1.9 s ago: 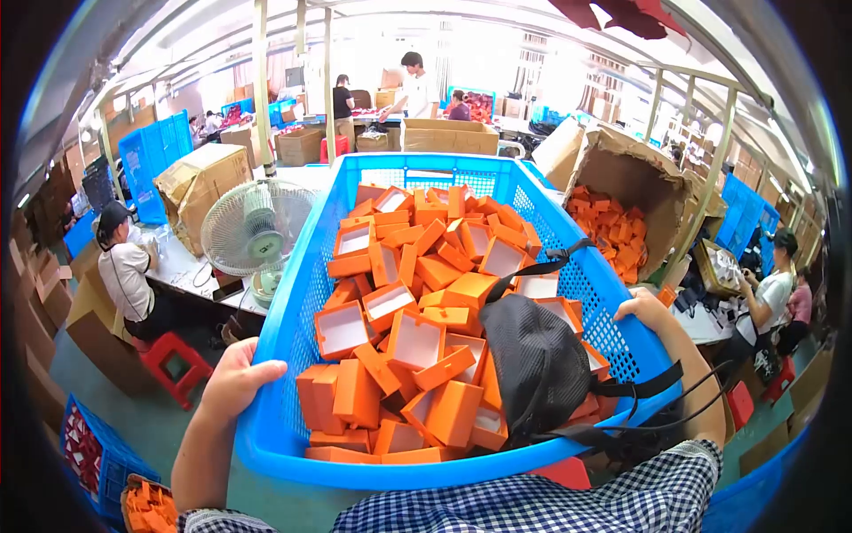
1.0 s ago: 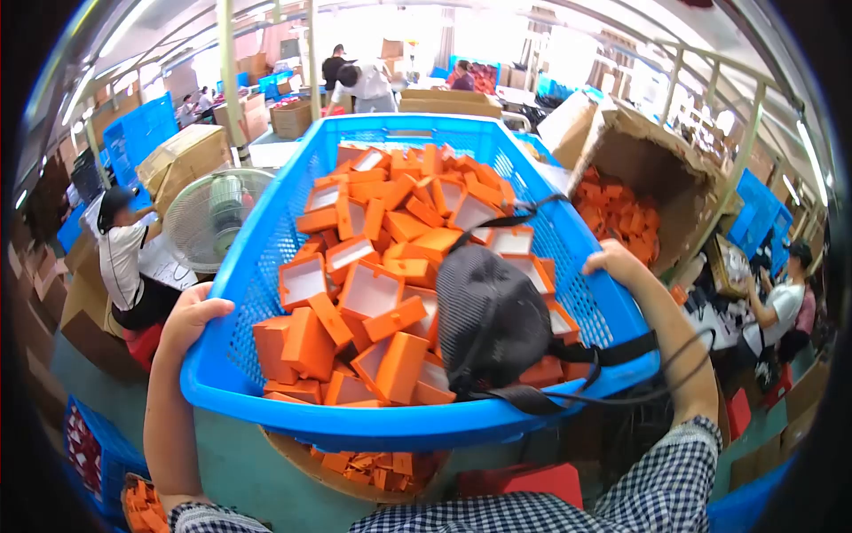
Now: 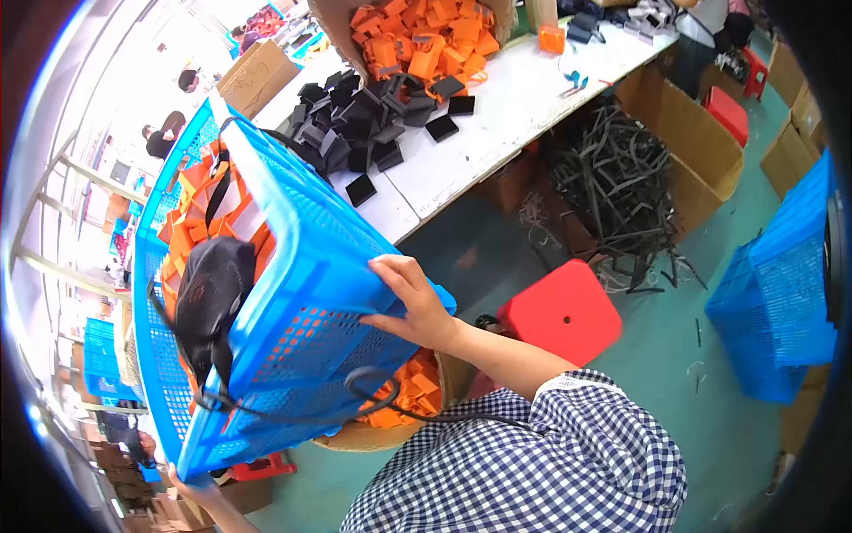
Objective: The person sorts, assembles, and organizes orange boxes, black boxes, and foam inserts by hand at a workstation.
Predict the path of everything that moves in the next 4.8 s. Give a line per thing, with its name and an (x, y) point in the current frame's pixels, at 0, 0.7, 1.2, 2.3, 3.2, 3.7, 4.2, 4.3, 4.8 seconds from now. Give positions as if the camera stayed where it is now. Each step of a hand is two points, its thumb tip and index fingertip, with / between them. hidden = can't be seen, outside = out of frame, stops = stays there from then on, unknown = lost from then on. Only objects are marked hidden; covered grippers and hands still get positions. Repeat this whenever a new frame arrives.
blue plastic crate: (273, 300) (280, 255) (255, 268) (292, 330) (267, 290) (278, 285) (225, 212) (222, 212) (236, 195)
pile of black foam inserts: (357, 127) (357, 127) (357, 127) (342, 116) (339, 127) (333, 113) (324, 105) stops
left hand: (168, 469)/(165, 452) (171, 425)/(178, 413) (214, 512)/(214, 495) outside (241, 459)/(233, 459) (222, 456)/(218, 454) (217, 457)/(211, 459) (216, 453)/(209, 455) (196, 434)/(189, 433)
right hand: (367, 323)/(374, 259) (396, 312)/(382, 241) (402, 313)/(381, 244) (346, 175)/(337, 168) (325, 179)/(313, 176) (359, 105)/(338, 111) (247, 127)/(224, 128) (241, 126)/(228, 126) (233, 119)/(215, 112)

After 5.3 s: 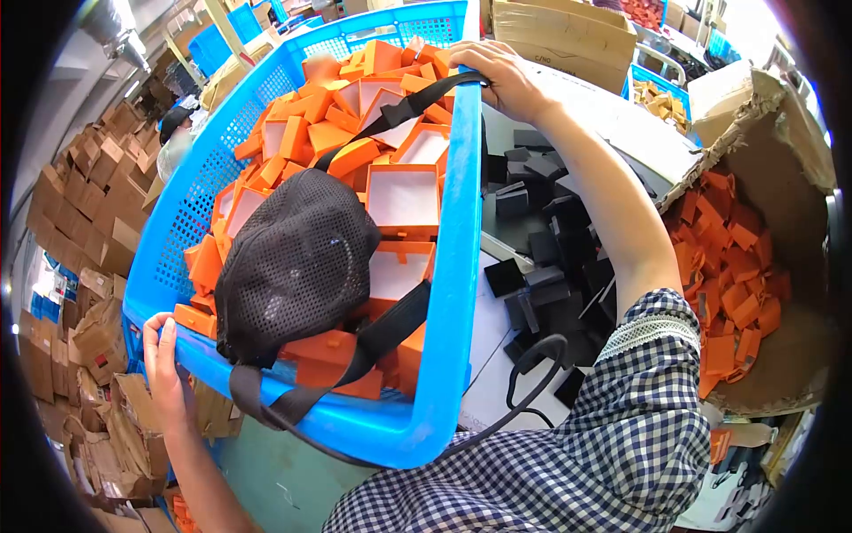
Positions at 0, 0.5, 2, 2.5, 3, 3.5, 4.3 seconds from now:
blue plastic crate: (326, 240) (354, 206) (404, 143) (385, 118) (384, 122) (382, 105) (382, 105)
black mesh pouch with strap: (296, 266) (296, 266) (296, 266) (296, 266) (296, 266) (346, 54) (440, 17)
left hand: (164, 323)/(166, 317) (137, 329)/(146, 311) (228, 171)/(236, 168) (232, 140)/(234, 136) (279, 80)/(270, 71) (351, 64)/(348, 50) (359, 57)/(340, 34)
right hand: (454, 89)/(456, 66) (518, 158)/(509, 124) (414, 209)/(460, 186) (398, 161)/(454, 133) (412, 178)/(455, 137) (518, 164)/(538, 137) (380, 27)/(376, 36)

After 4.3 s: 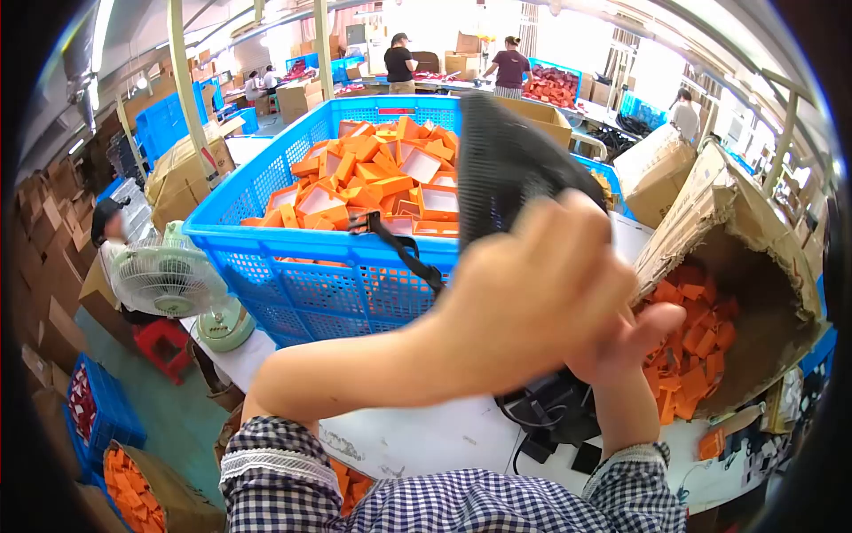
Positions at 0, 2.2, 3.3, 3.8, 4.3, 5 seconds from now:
blue plastic crate: (346, 220) (346, 220) (351, 242) (353, 238) (359, 233) (359, 233)
pile of black foam inserts: (559, 413) (559, 413) (561, 278) (561, 300) (575, 310) (545, 312)
left hand: (599, 294)/(585, 264) (390, 404)/(349, 358) (301, 249)/(277, 228) (287, 248)/(271, 227) (498, 369)/(486, 318) (522, 241)/(496, 226)
right hand: (613, 264)/(535, 230) (695, 512)/(693, 512) (477, 274)/(492, 233) (526, 323)/(517, 307) (572, 346)/(573, 306) (575, 239)/(592, 240)

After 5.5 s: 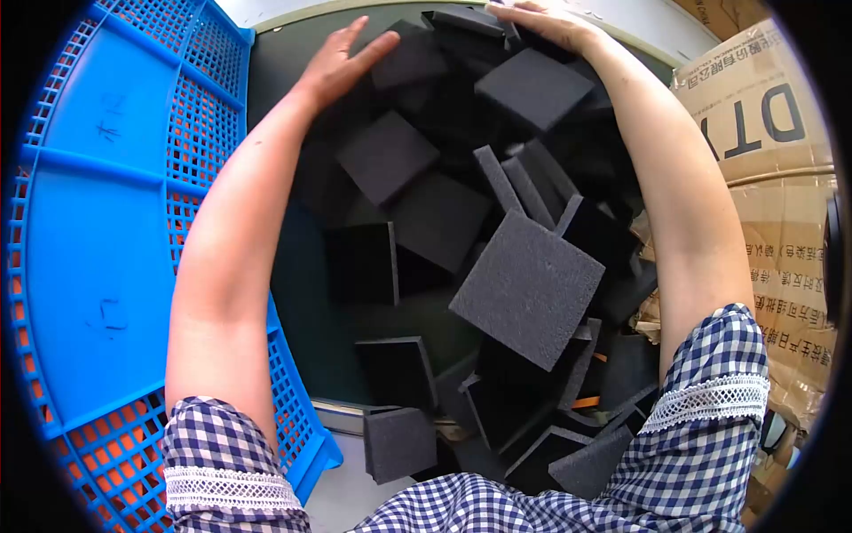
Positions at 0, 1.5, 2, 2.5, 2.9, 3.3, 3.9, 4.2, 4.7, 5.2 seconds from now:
blue plastic crate: (126, 253) (126, 253) (117, 247) (107, 249) (120, 164) (125, 148) (109, 158) (104, 143) (106, 147) (116, 125)
pile of black foam inserts: (486, 240) (310, 349) (310, 349) (310, 349) (310, 349) (310, 349) (310, 349) (356, 285) stops
left hand: (388, 46)/(355, 17) (241, 474)/(208, 448) (157, 411)/(168, 395) (130, 405)/(154, 379) (125, 289)/(149, 284) (115, 231)/(142, 225) (270, 241)/(242, 200) (281, 193)/(278, 189) unknown

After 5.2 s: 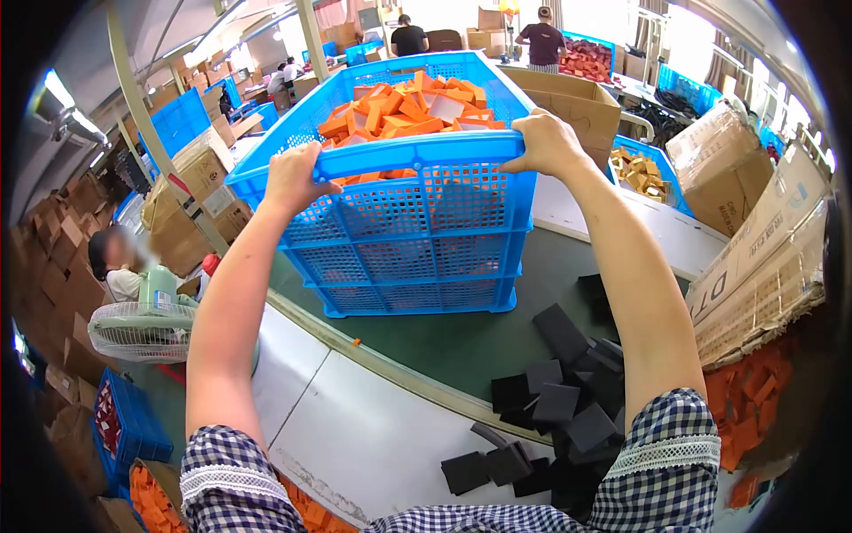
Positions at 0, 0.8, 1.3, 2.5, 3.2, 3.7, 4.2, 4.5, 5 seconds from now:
blue plastic crate: (399, 187) (396, 181) (382, 173) (370, 205) (380, 188) (377, 173) (405, 178) stops
pile of orange box trays: (406, 113) (406, 113) (383, 128) (383, 186) (384, 198) (383, 270) (444, 317) (446, 334) (459, 375)
left hand: (335, 188)/(316, 158) (324, 194)/(304, 167) (310, 266)/(285, 235) (231, 382)/(224, 387) (294, 319)/(284, 324) (309, 351)/(309, 344) (339, 338)/(344, 330) (335, 323)/(341, 318) (233, 413)/(223, 404)
right hand: (500, 173)/(516, 141) (500, 168)/(513, 138) (525, 244)/(541, 215) (583, 367)/(596, 357) (524, 281)/(536, 278) (532, 278)/(522, 283) (574, 275)/(564, 284) (570, 237)/(560, 248) (516, 386)/(504, 373)

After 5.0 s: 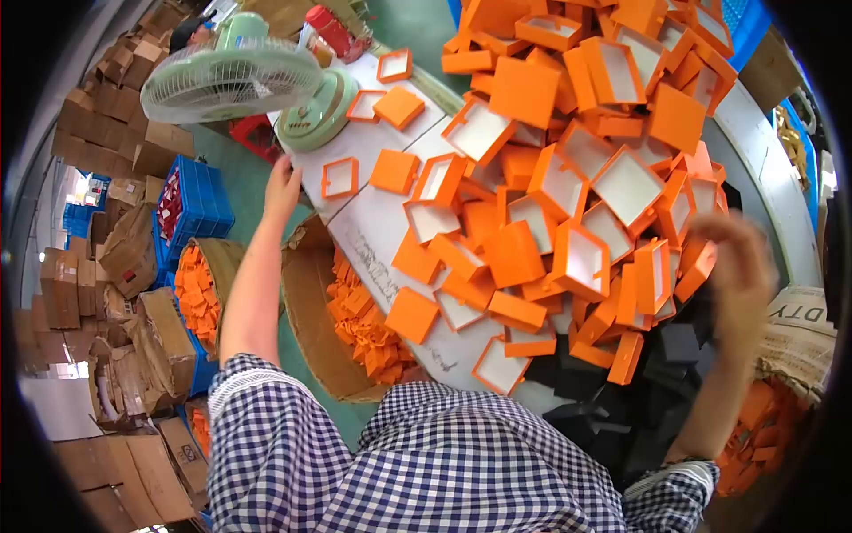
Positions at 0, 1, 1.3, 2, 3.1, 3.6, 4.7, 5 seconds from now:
orange box sleeve: hidden hidden hidden (348, 356) (390, 328) hidden hidden hidden
left hand: (305, 172)/(296, 161) (342, 384)/(323, 378) (393, 364)/(363, 344) (363, 361)/(344, 350) (393, 341)/(382, 315) (393, 308)/(373, 287) (435, 465)/(426, 458) (449, 463)/(451, 453)
right hand: (702, 248)/(694, 222) (407, 376)/(402, 366) (410, 372)/(408, 370) (418, 375)/(417, 373) (418, 379)/(418, 377) (416, 379)/(416, 377) (409, 376)/(408, 375) (429, 417)/(429, 410)

